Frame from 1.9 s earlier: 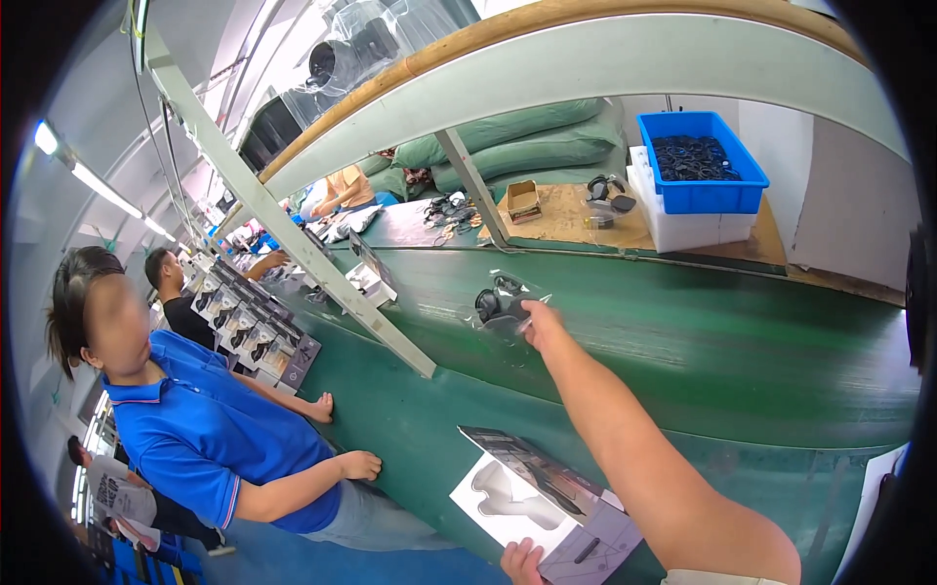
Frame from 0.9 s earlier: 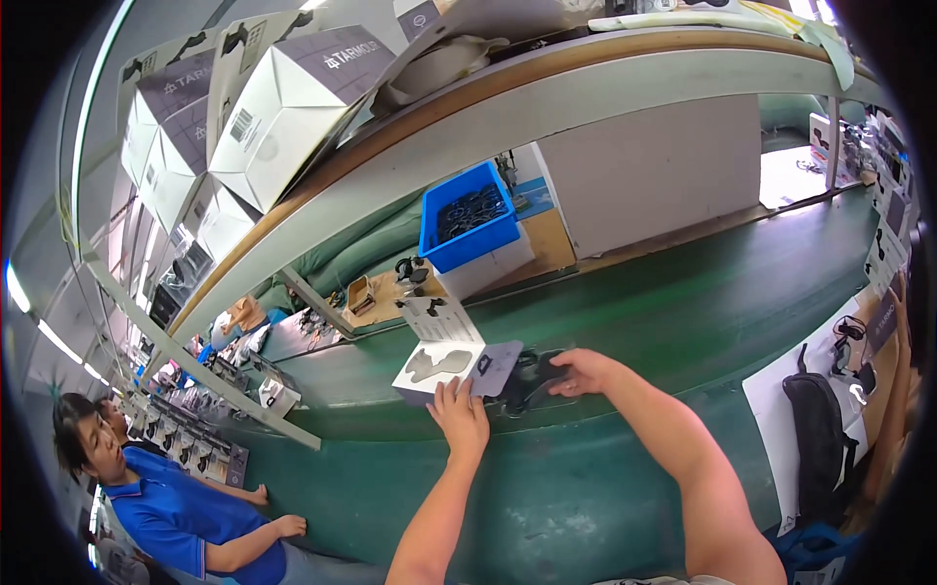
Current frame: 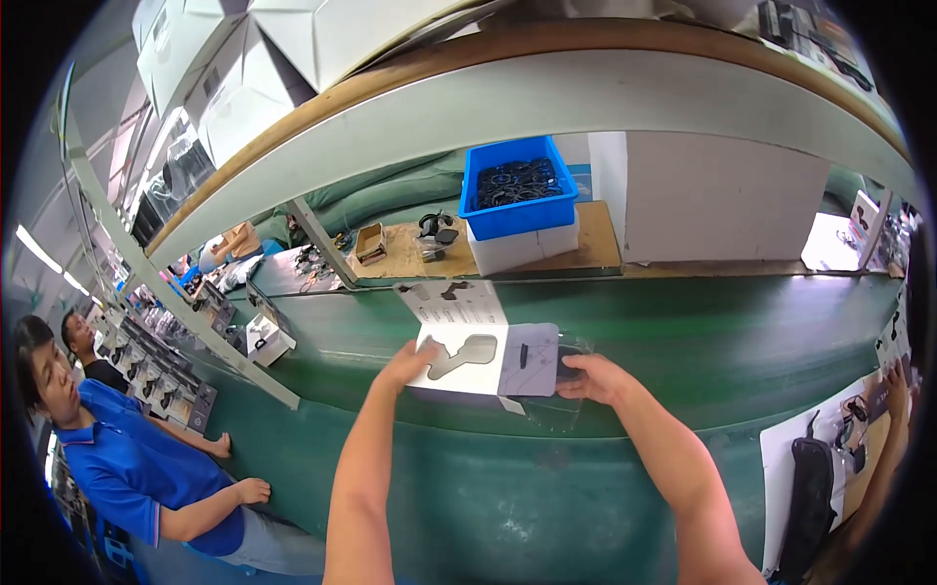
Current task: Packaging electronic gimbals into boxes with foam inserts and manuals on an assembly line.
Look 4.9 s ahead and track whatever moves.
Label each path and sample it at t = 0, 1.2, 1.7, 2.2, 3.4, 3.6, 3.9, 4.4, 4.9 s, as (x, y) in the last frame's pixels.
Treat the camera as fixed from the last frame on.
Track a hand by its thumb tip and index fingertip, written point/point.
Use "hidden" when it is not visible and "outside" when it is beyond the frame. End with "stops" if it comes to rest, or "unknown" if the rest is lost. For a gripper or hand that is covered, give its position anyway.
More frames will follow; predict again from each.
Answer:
white and purple gimbal box: (476, 355) (537, 375) (673, 321) (765, 323) (829, 323) stops
black gimbal in clear tray: (556, 380) (523, 375) (675, 327) (759, 337) hidden hidden hidden hidden hidden
white and purple gimbal box: (266, 336) (266, 336) (266, 336) (266, 336) (498, 408) (559, 436) (500, 402) (537, 442) (527, 479)
left hand: (426, 344)/(413, 338) (477, 384)/(466, 380) (443, 446)/(426, 429) (448, 477)/(426, 456) (477, 495)/(495, 481) (464, 498)/(467, 473) (422, 399)/(408, 388) (434, 471)/(436, 468) (481, 546)/(448, 520)
right hand: (563, 361)/(553, 364) (626, 352)/(623, 351) (733, 263)/(739, 260) (777, 282)/(783, 255) (573, 447)/(581, 426) (563, 442)/(572, 417) (562, 443)/(571, 417) (579, 444)/(586, 427) (582, 454)/(582, 439)

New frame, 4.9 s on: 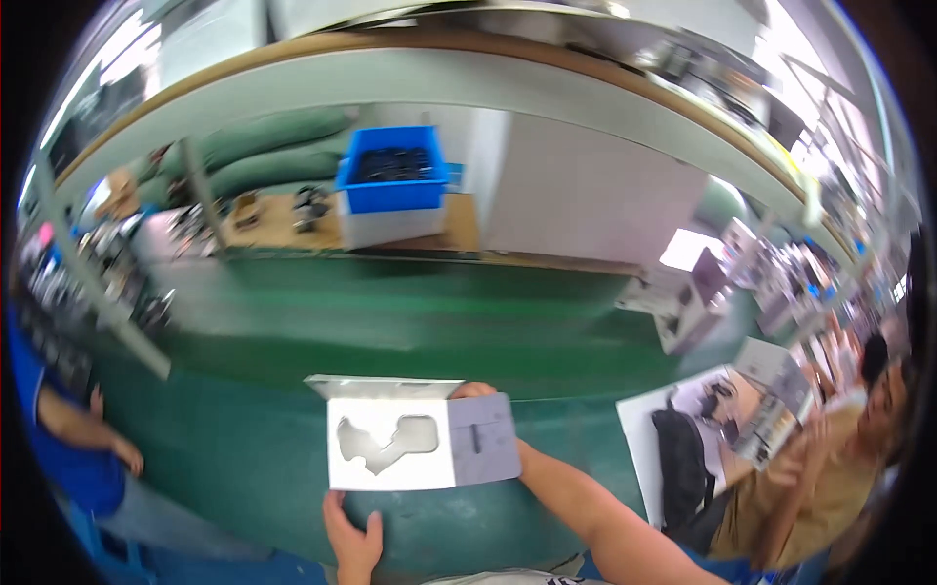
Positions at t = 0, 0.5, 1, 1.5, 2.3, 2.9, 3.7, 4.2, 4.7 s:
white and purple gimbal box: (410, 439) (406, 435) (305, 466) (280, 459) (263, 475) (265, 479) (328, 312) (327, 317) (339, 323)
black gimbal in clear tray: hidden (151, 333) (151, 333) (151, 333) (173, 324) (224, 305) (433, 360) (404, 350) (416, 332)
left hand: (374, 515)/(337, 490) (390, 510)/(336, 488) (356, 510)/(315, 502) (307, 510)/(283, 491) (295, 531)/(273, 522) (292, 531)/(270, 520) (348, 358)/(336, 339) (353, 377)/(341, 356) (288, 311)/(276, 298)
right hand: (456, 420)/(455, 405) (458, 420)/(458, 407) (391, 474)/(384, 462) (369, 467)/(356, 458) (210, 310)/(225, 327) (262, 302)/(263, 309) (451, 359)/(441, 368) (407, 344)/(399, 352) (423, 339)/(411, 347)

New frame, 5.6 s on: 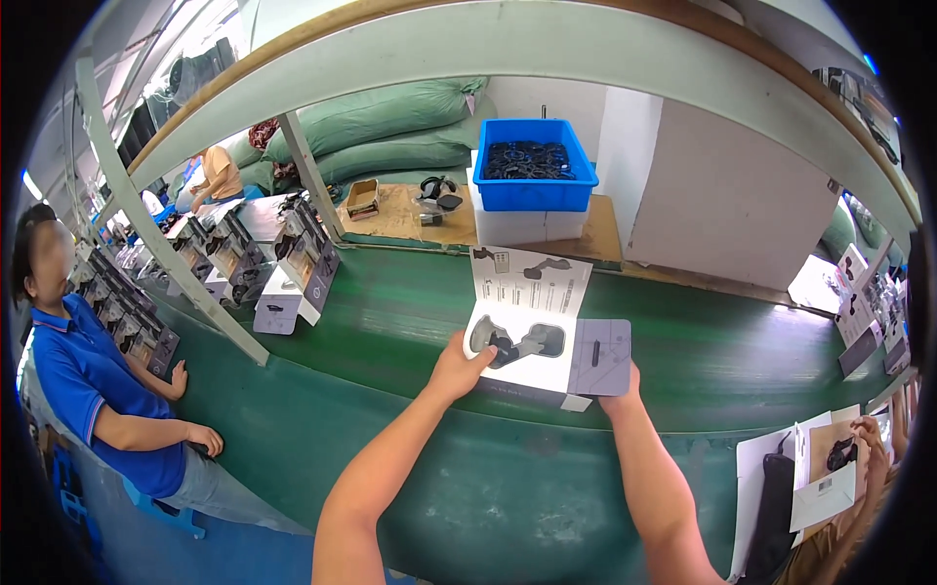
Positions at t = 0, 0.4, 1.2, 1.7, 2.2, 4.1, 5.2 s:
white and purple gimbal box: (536, 339) (549, 346) (768, 349) (888, 385) stops
black gimbal in clear tray: (520, 341) (537, 343) (764, 345) hidden hidden hidden hidden
white and purple gimbal box: (297, 278) (297, 278) (320, 284) (358, 334) (487, 455) (461, 490) (357, 504)
black gimbal in clear tray: (249, 282) (249, 282) (249, 282) (249, 282) (249, 282) (249, 282) (329, 310)
left hand: (491, 352)/(474, 336) (512, 353)/(494, 340) (318, 341)/(293, 313) (420, 375)/(416, 378) (462, 481)/(440, 434) unknown
right hand: (603, 348)/(596, 344) (657, 333)/(617, 335) (785, 280)/(783, 270) (615, 392)/(624, 363) (566, 424)/(538, 420) (528, 466)/(516, 461) (377, 294)/(401, 306)

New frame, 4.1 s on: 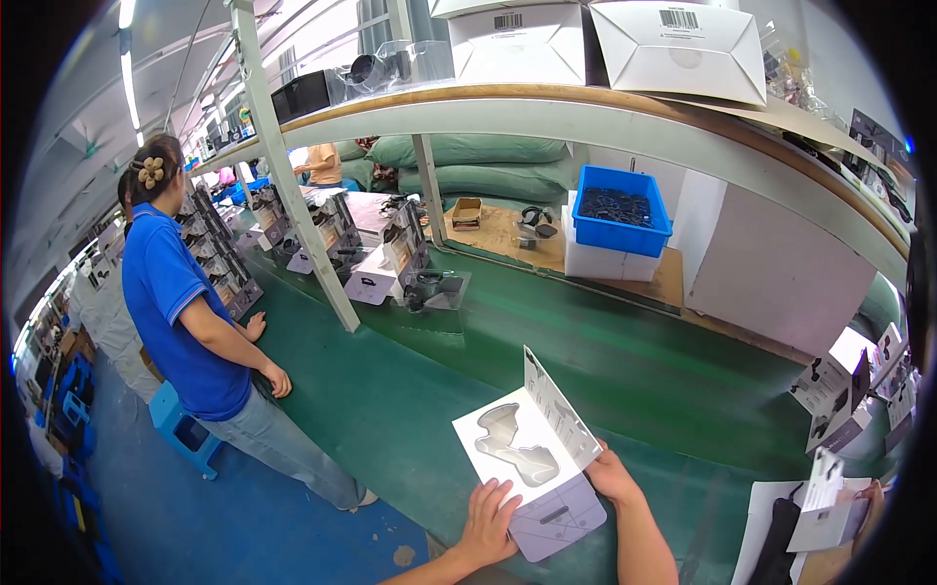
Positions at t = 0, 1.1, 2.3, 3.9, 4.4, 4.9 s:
white and purple gimbal box: (527, 456) (431, 461) (577, 328) (629, 381) (729, 397) (808, 410)
black gimbal in clear tray: (435, 290) (454, 303) (669, 397) (610, 381) (723, 400) (808, 408)
white and purple gimbal box: (388, 263) (388, 263) (388, 263) (388, 263) (388, 263) (462, 320)
right hand: (578, 456)/(568, 452) (475, 295)/(490, 311) (688, 403)/(677, 413) (685, 389)/(668, 383) (783, 400)/(784, 399) (603, 431)/(633, 363)

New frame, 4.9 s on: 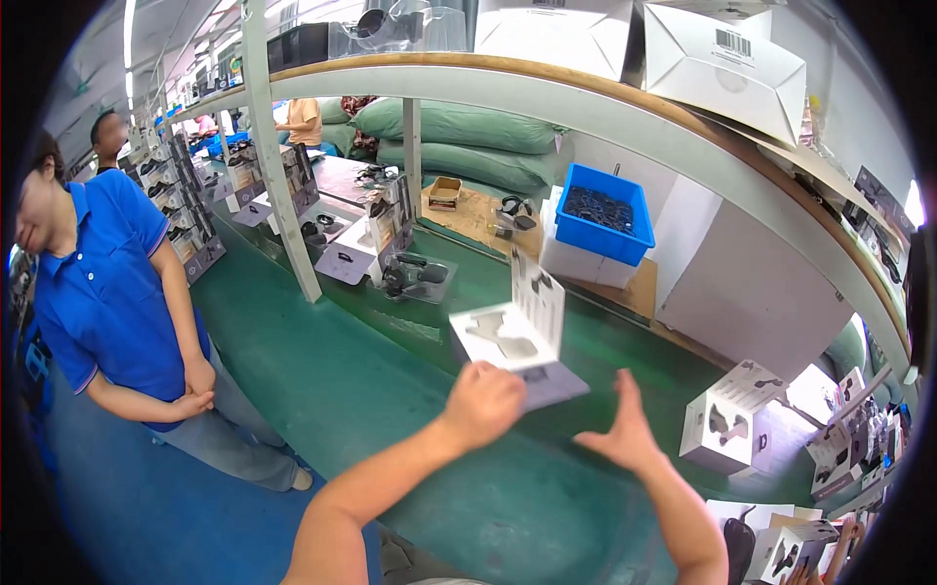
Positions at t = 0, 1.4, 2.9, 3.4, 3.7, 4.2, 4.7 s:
white and purple gimbal box: (512, 339) (431, 370) (558, 352) (678, 370) (729, 390) (773, 425) (773, 425)
black gimbal in clear tray: (417, 278) (523, 309) (550, 347) (671, 366) (721, 383) (771, 417) (771, 417)
white and purple gimbal box: (369, 241) (369, 241) (369, 241) (369, 241) (445, 274) (486, 349) (352, 406)
left hand: (520, 401)/(521, 393) (436, 432)/(446, 394) (536, 349)/(520, 316) (473, 330)/(464, 291) (400, 315)/(405, 289) (495, 416)/(505, 392) (398, 492)/(404, 461)
right hand: (586, 435)/(620, 374) (545, 310)/(542, 318) (621, 354)/(601, 342) (710, 419)/(702, 405) (748, 417)/(744, 404) (720, 468)/(716, 460) (574, 349)/(555, 365)

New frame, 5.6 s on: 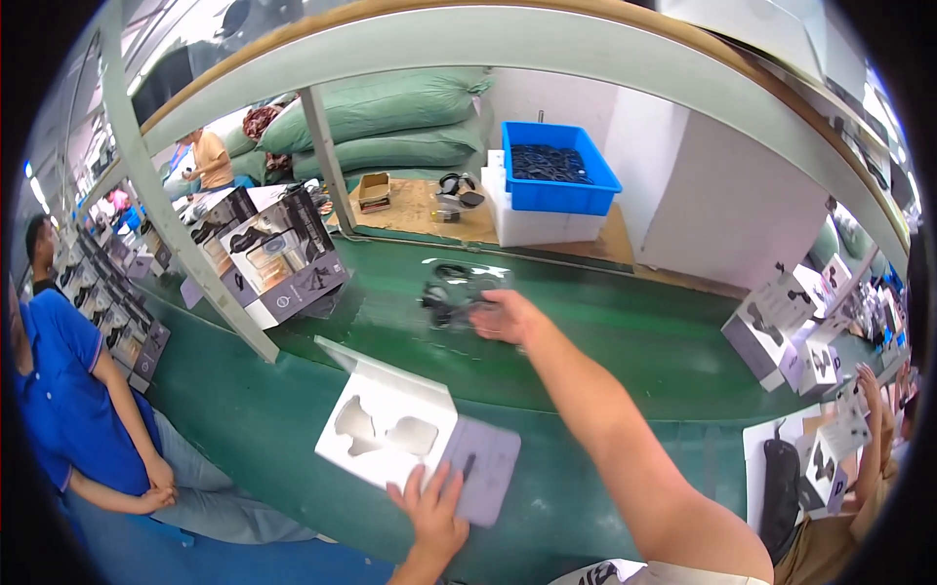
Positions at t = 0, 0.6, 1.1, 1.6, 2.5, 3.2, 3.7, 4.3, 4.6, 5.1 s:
white and purple gimbal box: (406, 434) (528, 321) (525, 337) (551, 353) (682, 330) (727, 336) stops
black gimbal in clear tray: (461, 297) (633, 360) (626, 360) (556, 355) (683, 330) (725, 333) stops
white and purple gimbal box: (281, 263) (281, 263) (281, 263) (281, 263) (281, 263) (281, 263) (413, 304) (468, 507) (419, 496) (389, 473)
left hand: (456, 504)/(461, 476) (559, 378)/(565, 349) (487, 346)/(468, 326) (513, 351)/(498, 340) (471, 397)/(453, 378) (452, 388)/(428, 372) (403, 320)/(391, 310) (441, 574)/(435, 523) (442, 564)/(419, 537) (415, 544)/(393, 521)
right hand: (482, 296)/(474, 309) (623, 353)/(606, 366) (594, 353)/(575, 356) (601, 336)/(580, 327) (759, 332)/(761, 334) (660, 390)/(660, 390) (648, 387)/(647, 388) (555, 544)/(548, 474) (484, 514)/(463, 466) (459, 309)/(473, 326)

